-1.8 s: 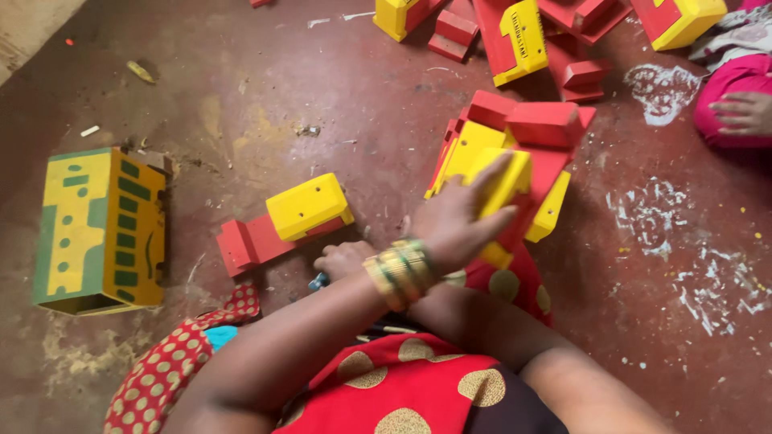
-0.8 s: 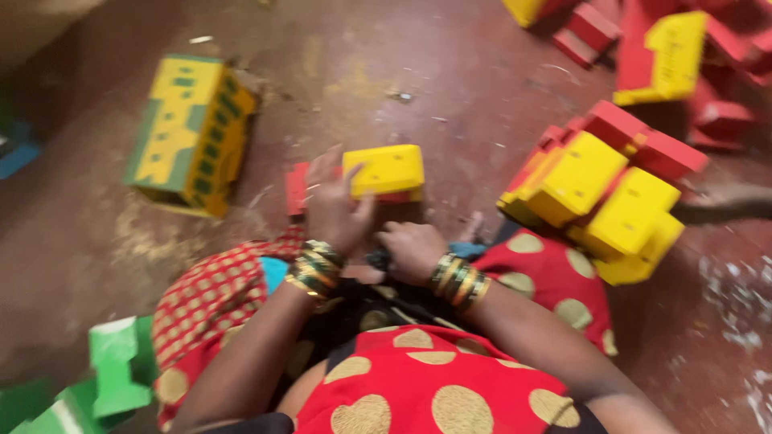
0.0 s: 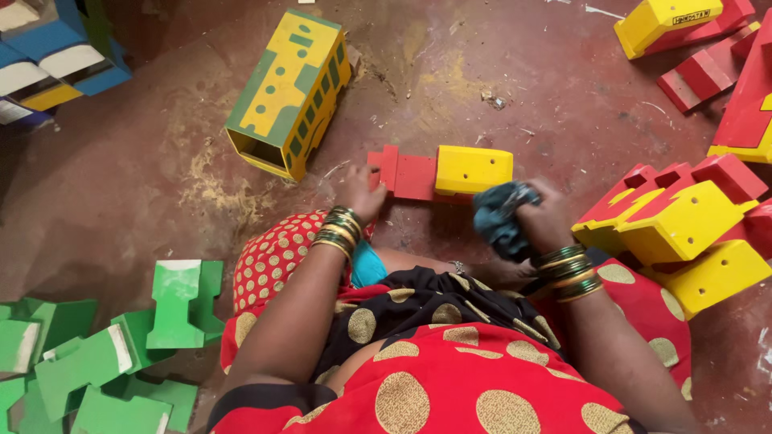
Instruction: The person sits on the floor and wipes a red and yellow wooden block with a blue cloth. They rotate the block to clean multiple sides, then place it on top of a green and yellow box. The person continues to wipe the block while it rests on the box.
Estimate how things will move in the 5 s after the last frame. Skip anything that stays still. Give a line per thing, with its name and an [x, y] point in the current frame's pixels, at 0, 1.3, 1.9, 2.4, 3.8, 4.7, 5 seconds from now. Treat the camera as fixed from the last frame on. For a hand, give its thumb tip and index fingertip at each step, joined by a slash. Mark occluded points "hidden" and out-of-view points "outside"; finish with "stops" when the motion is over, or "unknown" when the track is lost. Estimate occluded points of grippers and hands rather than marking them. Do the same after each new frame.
red and yellow wooden truck block: [437, 174] [412, 178] [431, 173] [431, 176] [428, 176] [436, 172] [436, 172]
blue cloth: [502, 218] [467, 182] [453, 220] stops
red and yellow wooden truck block: [690, 215] [690, 215] [687, 212] [692, 211] outside [740, 233] [658, 208]
stack of red and yellow wooden blocks: [651, 235] [651, 235] [681, 235] [690, 234] outside [667, 227] [667, 227]
left hand: [385, 183]/[376, 163] [430, 202]/[430, 161] [431, 208]/[431, 162] [433, 212]/[431, 171] [432, 220]/[428, 173] [368, 137]/[356, 111] [285, 122]/[225, 100]
right hand: [523, 205]/[514, 190] [507, 251]/[498, 225] [563, 225]/[571, 218] [572, 236]/[579, 228] [652, 268]/[654, 263] [441, 221]/[452, 180] [444, 245]/[434, 218]

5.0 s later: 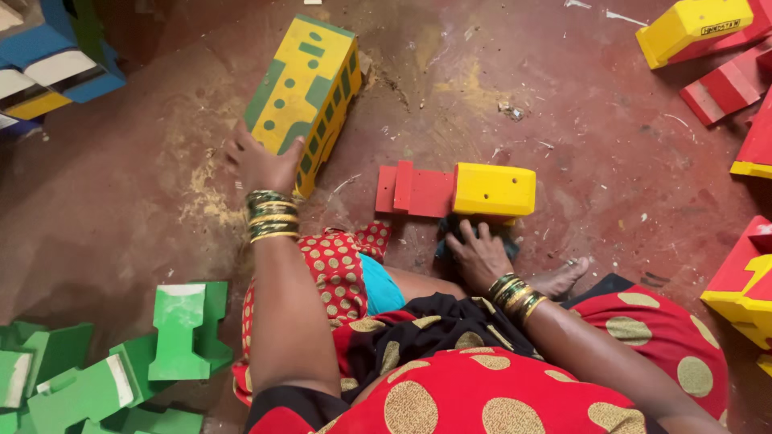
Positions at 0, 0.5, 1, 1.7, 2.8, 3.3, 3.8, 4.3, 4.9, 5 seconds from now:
red and yellow wooden truck block: [455, 190] [455, 190] [453, 191] [447, 194] [505, 162] [505, 158] [511, 159] [512, 159] [512, 155] [510, 148]
blue cloth: [470, 241] [503, 240] [489, 181] [495, 196] [573, 158] [516, 137] [585, 140] [588, 132] [554, 224] [554, 214]
green and yellow bus-shaped box: [302, 102] [299, 102] [300, 101] [313, 96] [473, 198] stops
left hand: [295, 137]/[230, 114] [251, 122]/[259, 121] [256, 109]/[264, 115] [267, 100]/[287, 119] [463, 165]/[432, 102] [456, 159]/[431, 109] [457, 155]/[431, 109] [457, 151]/[432, 105] [402, 137]/[423, 132] [399, 135]/[421, 134]
right hand: [459, 263]/[449, 235] [516, 229]/[506, 216] [466, 219]/[468, 169] [475, 228]/[478, 173] [567, 193]/[578, 116] [532, 160]/[524, 116] [613, 163]/[609, 126] [622, 174]/[623, 132] [580, 185]/[564, 171] [575, 185]/[562, 166]

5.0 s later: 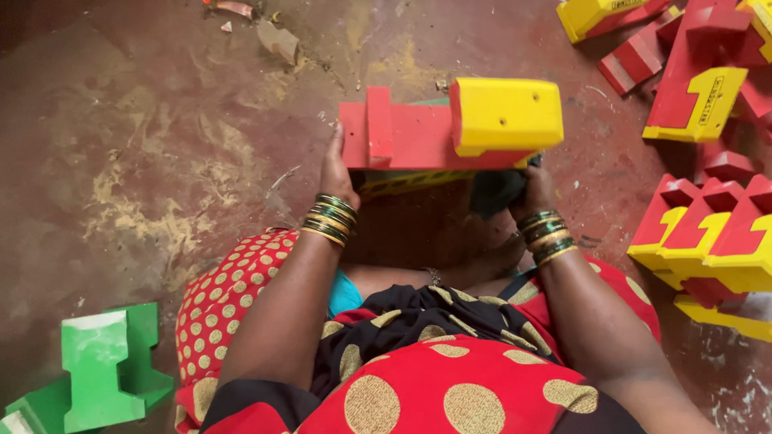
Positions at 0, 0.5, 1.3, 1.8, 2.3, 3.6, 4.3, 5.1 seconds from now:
red and yellow wooden truck block: [451, 127] [449, 127] [441, 109] [441, 109] [441, 109] [485, 109] [478, 107] [487, 107]
blue cloth: [498, 189] [538, 205] [545, 195] [516, 202] [530, 196] [405, 101] [426, 111] [424, 79]
left hand: [337, 120]/[360, 117] [326, 125]/[353, 117] [268, 213]/[262, 207] [194, 427]/[203, 399] [376, 358]/[372, 361] [403, 148]/[342, 93] [407, 150]/[335, 93] [400, 148]/[334, 94]
right hand: [516, 159]/[502, 142] [547, 187]/[538, 177] [564, 183]/[561, 173] [533, 191]/[523, 177] [546, 190]/[534, 172] [407, 86]/[380, 66] [420, 153]/[427, 132] [416, 101]/[403, 65]

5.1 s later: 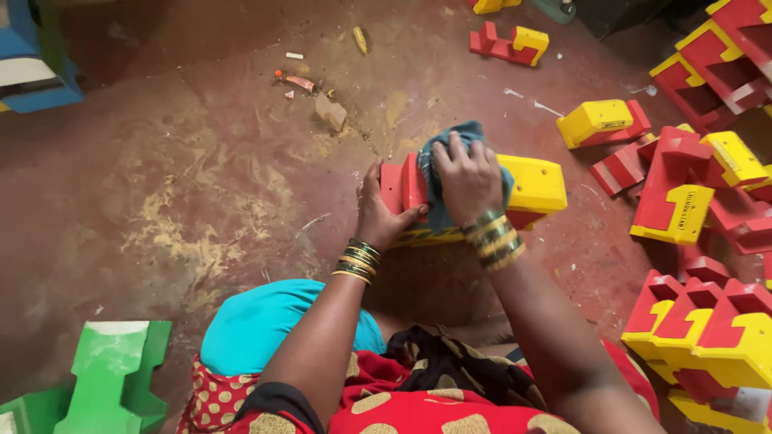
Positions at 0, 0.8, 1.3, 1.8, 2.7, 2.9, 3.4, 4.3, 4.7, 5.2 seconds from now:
red and yellow wooden truck block: [501, 187] [471, 189] [472, 190] [470, 191] [473, 191] [455, 190] [473, 191] stops
blue cloth: [456, 157] [457, 234] [479, 253] [550, 238] [582, 203] [474, 167] [553, 171] [500, 222] [514, 153] [507, 249]
right hand: [446, 172]/[441, 144] [450, 252]/[445, 221] [483, 255]/[492, 226] [561, 249]/[564, 222] [599, 210]/[607, 188] [483, 192]/[474, 166] [569, 186]/[563, 158] [450, 246]/[456, 245] [523, 160]/[514, 142] [509, 256]/[525, 227]

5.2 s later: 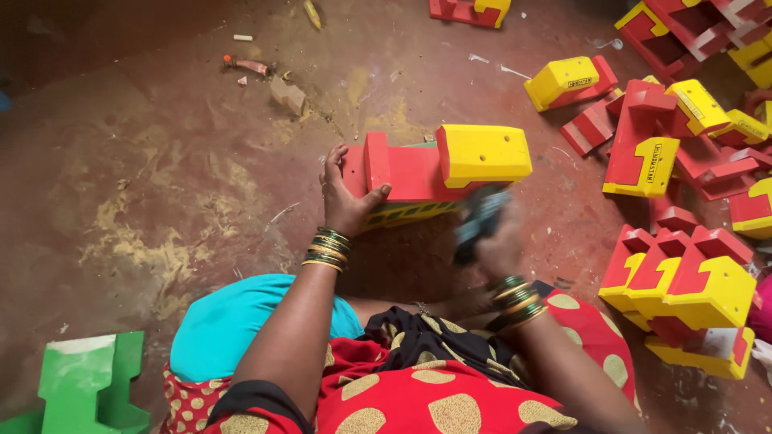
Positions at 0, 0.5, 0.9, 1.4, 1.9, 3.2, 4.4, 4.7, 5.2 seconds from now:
red and yellow wooden truck block: [437, 164] [449, 164] [442, 162] [470, 159] [441, 170] [450, 167] [439, 166] stops
blue cloth: [480, 221] [387, 144] [390, 165] [388, 158] [323, 142] [334, 165] [395, 221] [491, 218] [441, 243]
left hand: [391, 183]/[341, 141] [393, 183]/[341, 139] [395, 183]/[340, 137] [322, 151]/[329, 129] [325, 160]/[321, 138] [319, 154]/[344, 134] [348, 145]/[334, 126] [345, 170]/[336, 152] [379, 221]/[373, 204]
right hand: [482, 227]/[495, 197] [408, 149]/[393, 104] [407, 169]/[403, 133] [406, 173]/[394, 125] [338, 135]/[341, 133] [351, 176]/[348, 152] [421, 236]/[400, 214] [514, 234]/[512, 207] [455, 250]/[444, 229]

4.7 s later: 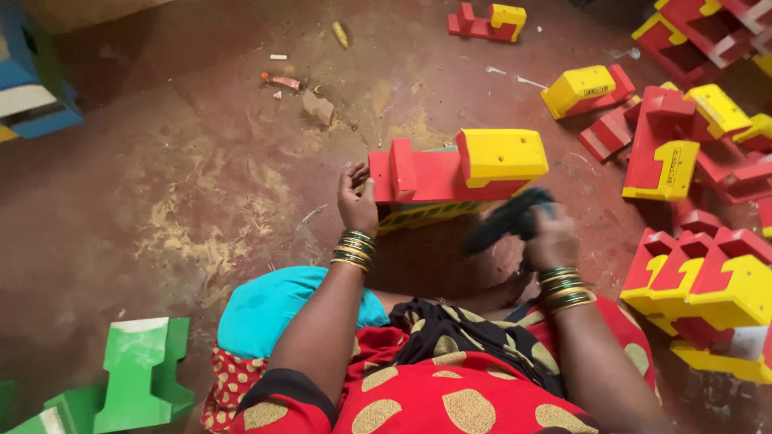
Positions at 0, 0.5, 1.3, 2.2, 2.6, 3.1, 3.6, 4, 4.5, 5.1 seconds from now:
red and yellow wooden truck block: [458, 169] [462, 167] [462, 167] [447, 163] [447, 145] [453, 156] [453, 155] [451, 155] [456, 152] [449, 152]
blue cloth: [509, 219] [461, 240] [577, 198] [507, 212] [446, 263] [486, 178] [445, 262] [471, 173] [447, 241] [449, 135]
left hand: [371, 173]/[363, 156] [403, 219]/[397, 203] [550, 195]/[547, 146] [469, 132]/[429, 124] [473, 169]/[439, 113] [455, 142]/[430, 115] [457, 146]/[435, 118] stops
right hand: [533, 234]/[530, 208] [474, 248]/[463, 227] [592, 193]/[591, 179] [512, 205]/[503, 195] [446, 261]/[433, 238] [488, 192]/[502, 151] [454, 261]/[444, 242] [473, 175]/[483, 139] [462, 236]/[448, 212] [455, 151]/[446, 129]

